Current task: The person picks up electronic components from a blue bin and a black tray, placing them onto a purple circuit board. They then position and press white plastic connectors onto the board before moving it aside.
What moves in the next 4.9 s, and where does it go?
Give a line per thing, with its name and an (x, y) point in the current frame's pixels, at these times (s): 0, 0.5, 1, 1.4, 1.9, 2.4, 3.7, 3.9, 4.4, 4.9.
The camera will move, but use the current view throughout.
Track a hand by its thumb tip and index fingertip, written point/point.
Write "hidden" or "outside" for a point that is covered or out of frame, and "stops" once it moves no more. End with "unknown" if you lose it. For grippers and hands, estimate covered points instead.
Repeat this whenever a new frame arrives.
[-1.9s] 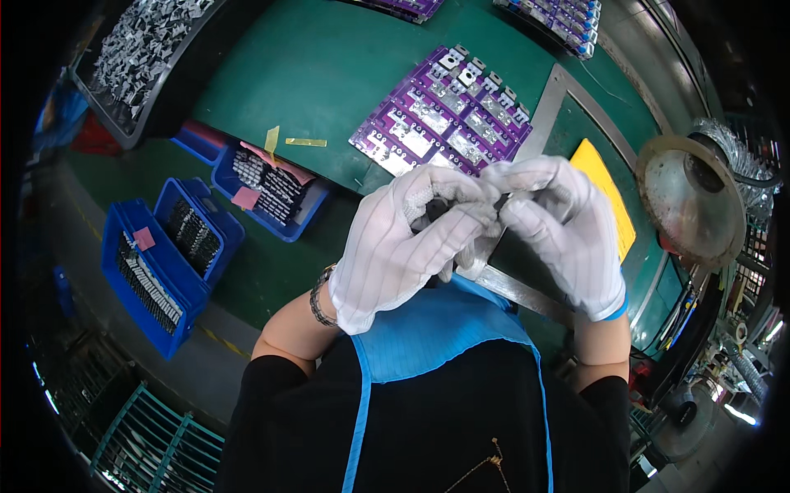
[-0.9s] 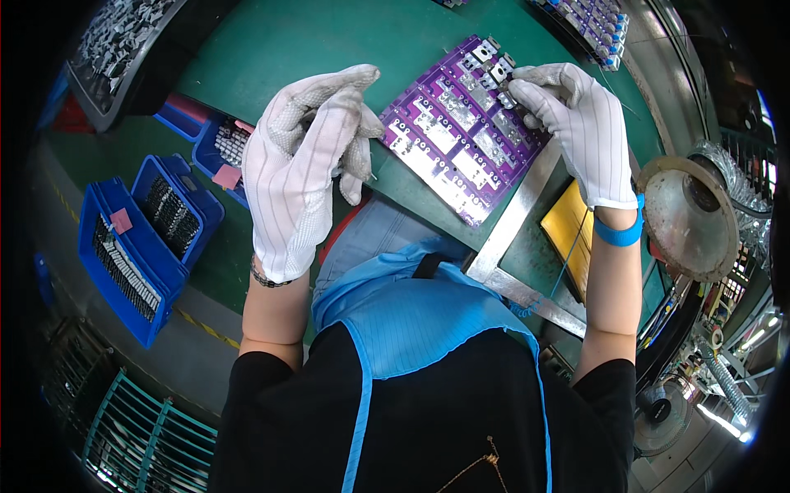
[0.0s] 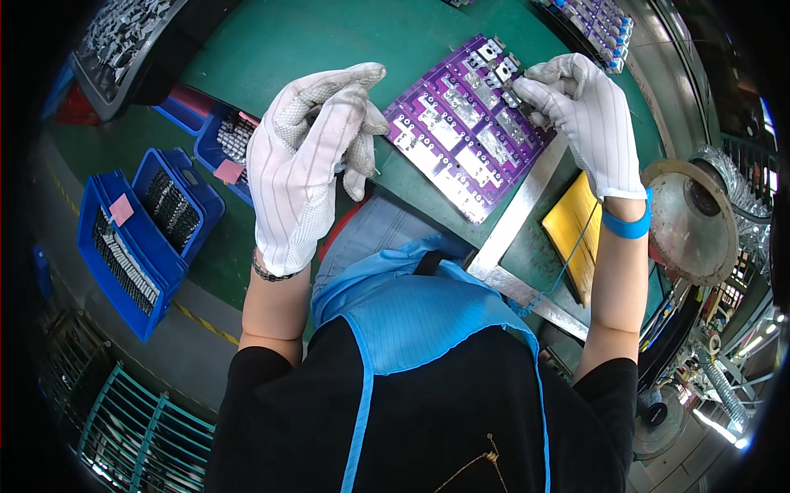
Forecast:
handful of black and silver transistors: hidden hidden (329, 142) (434, 195) hidden hidden hidden hidden hidden (396, 184)
black and silver transistor: hidden hidden hidden hidden (514, 160) (560, 117) (528, 112) stops
left hand: (342, 91)/(369, 71) (343, 90)/(372, 73) (303, 63)/(359, 59) (435, 114)/(471, 115) (487, 177)/(505, 164) (425, 153)/(453, 133) (361, 176)/(394, 160) (366, 176)/(402, 158) (374, 180)/(401, 163) (354, 99)/(443, 111)
right hand: (519, 85)/(535, 82) (515, 85)/(533, 81) (526, 84)/(550, 72) (471, 180)/(459, 120) (544, 164)/(543, 117) (575, 124)/(567, 105) (540, 106)/(540, 95) (542, 107)/(542, 97) (536, 104)/(550, 95) (538, 109)/(563, 93)

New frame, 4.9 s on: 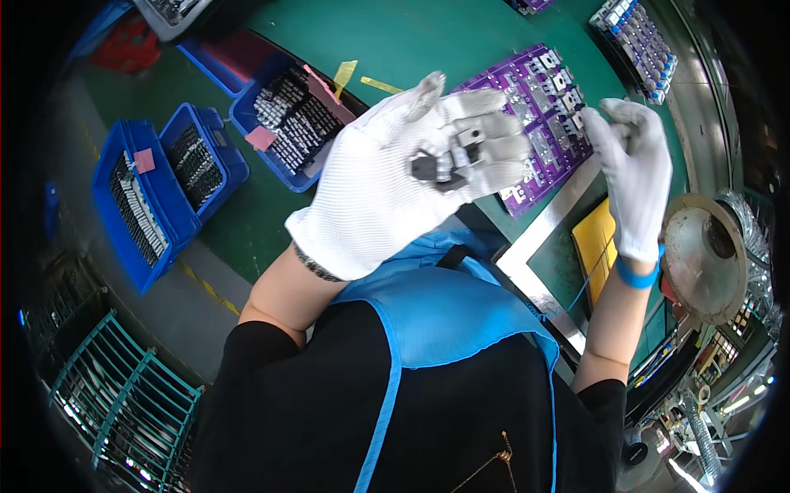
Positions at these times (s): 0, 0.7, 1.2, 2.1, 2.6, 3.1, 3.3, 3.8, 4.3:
handful of black and silver transistors: (446, 160) (500, 150) hidden hidden hidden (440, 53) (441, 49) (444, 42) (445, 36)
black and silver transistor: hidden (515, 170) (605, 141) (568, 167) (575, 145) (580, 136) (583, 135) hidden hidden
left hand: (423, 71)/(498, 102) (530, 185)/(544, 106) (535, 73)/(540, 67) (510, 59)/(513, 60) (501, 48)/(505, 48) (495, 67)/(501, 56) (490, 61)/(493, 49) (494, 61)/(497, 51) (468, 49)/(474, 30)
right hand: (581, 119)/(605, 109) (531, 203)/(538, 150) (638, 144)/(623, 134) (580, 163)/(581, 161) (592, 139)/(586, 154) (582, 137)/(587, 149) (585, 143)/(601, 146) (563, 168)/(564, 143) (594, 141)/(608, 132)

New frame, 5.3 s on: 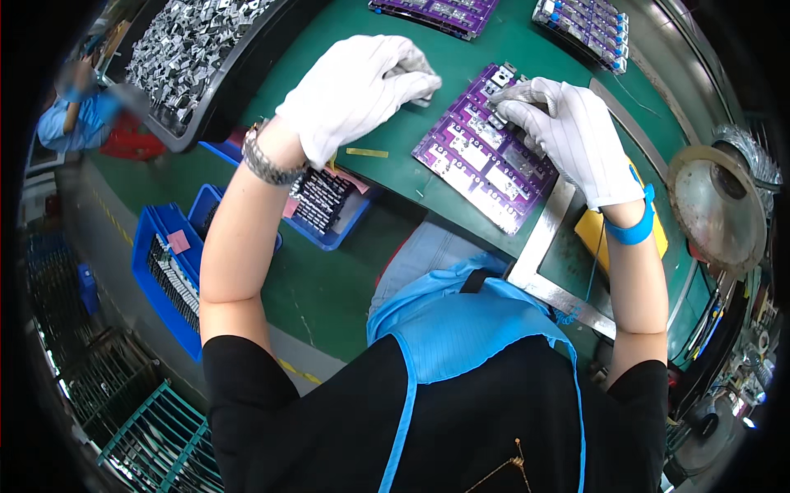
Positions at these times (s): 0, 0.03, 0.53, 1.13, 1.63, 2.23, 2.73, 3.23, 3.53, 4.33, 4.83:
left hand: (437, 87)/(420, 81) (445, 83)/(426, 79) (483, 73)/(475, 85) (489, 86)/(480, 88) (490, 86)/(477, 84) (492, 82)/(479, 76) (495, 84)/(479, 77) stops
right hand: (504, 107)/(514, 105) (504, 106)/(514, 104) (504, 106)/(528, 102) (506, 106)/(533, 95) (503, 104)/(531, 94) (506, 106)/(533, 95) (508, 105)/(534, 95) (506, 104)/(530, 92) (506, 103)/(525, 89) (510, 104)/(534, 93) (507, 104)/(530, 94)

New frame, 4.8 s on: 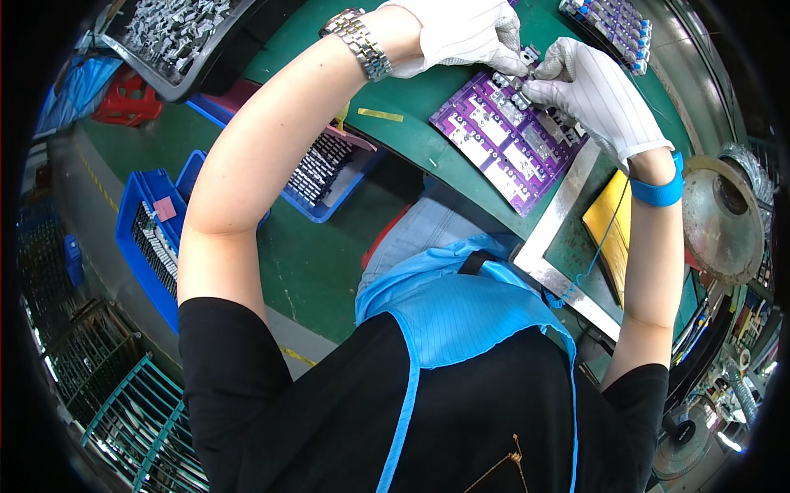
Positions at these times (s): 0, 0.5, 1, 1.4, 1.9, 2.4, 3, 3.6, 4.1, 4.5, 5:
left hand: (519, 66)/(503, 57) (519, 64)/(502, 57) (523, 66)/(501, 56) (524, 66)/(499, 55) (516, 65)/(502, 46) (422, 41)/(404, 39) (463, 67)/(433, 58) (419, 51)/(394, 55) (422, 55)/(398, 56) stops
right hand: (526, 86)/(549, 79) (527, 82)/(550, 74) (527, 88)/(544, 77) (534, 84)/(558, 71) (530, 85)/(553, 71) (524, 82)/(500, 53) (540, 78)/(495, 56) (520, 89)/(501, 64) stops

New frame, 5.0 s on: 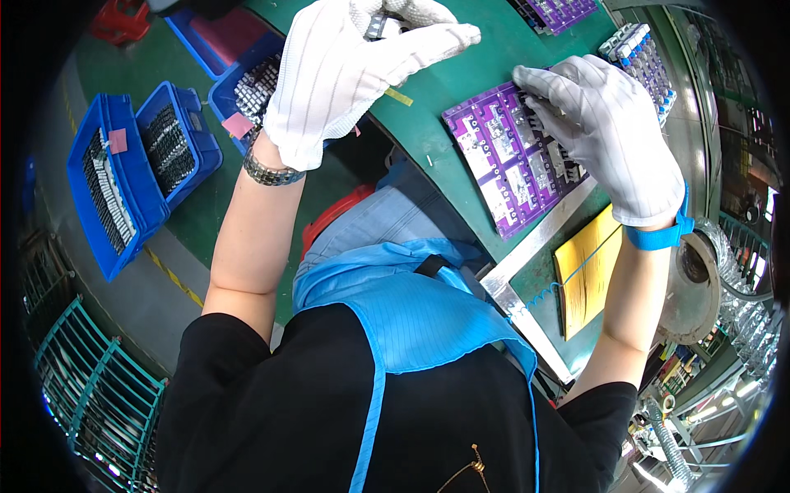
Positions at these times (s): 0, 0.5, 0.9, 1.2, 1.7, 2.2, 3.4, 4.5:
handful of black and silver transistors: (384, 27) (384, 27) (383, 27) (365, 16) (494, 123) (533, 64) hidden (482, 163)
right hand: (544, 105)/(534, 78) (548, 105)/(536, 79) (551, 107)/(539, 83) (538, 106)/(531, 82) (524, 105)/(533, 62) (586, 125)/(592, 99) (560, 148)/(558, 119) (568, 179)/(563, 146)

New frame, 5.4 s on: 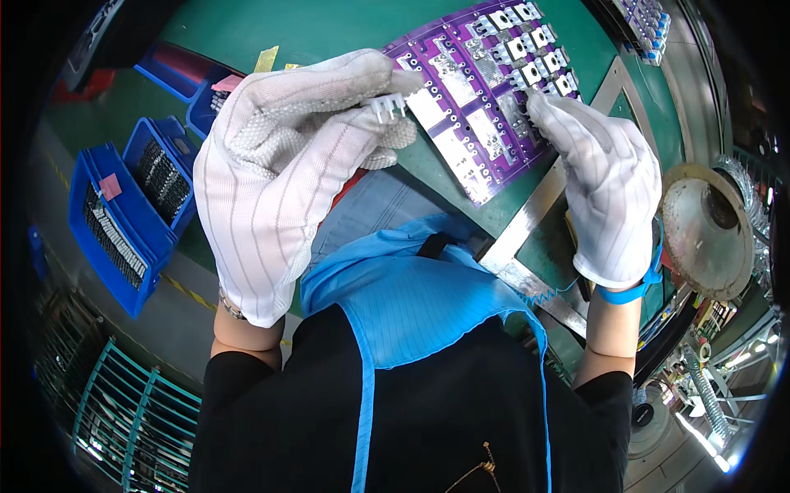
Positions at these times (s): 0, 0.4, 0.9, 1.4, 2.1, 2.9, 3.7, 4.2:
black and silver transistor: (526, 101) (534, 115) (532, 111) (534, 106) (538, 103) (544, 99) hidden hidden
black and silver transistor: (388, 106) (391, 105) (383, 124) (404, 131) (517, 157) (586, 178) (590, 158) (550, 191)
left hand: (353, 106)/(360, 68) (358, 119)/(355, 89) (358, 137)/(352, 111) (375, 151)/(365, 119) (479, 161)/(490, 133) (493, 141)/(520, 78) (528, 196)/(544, 115) (524, 161)/(546, 88)
right hand: (573, 156)/(544, 112) (563, 131)/(547, 98) (563, 125)/(539, 90) (558, 127)/(541, 99) (537, 168)/(532, 106) (582, 189)/(586, 157) (597, 159)/(593, 138) (560, 198)/(563, 172)

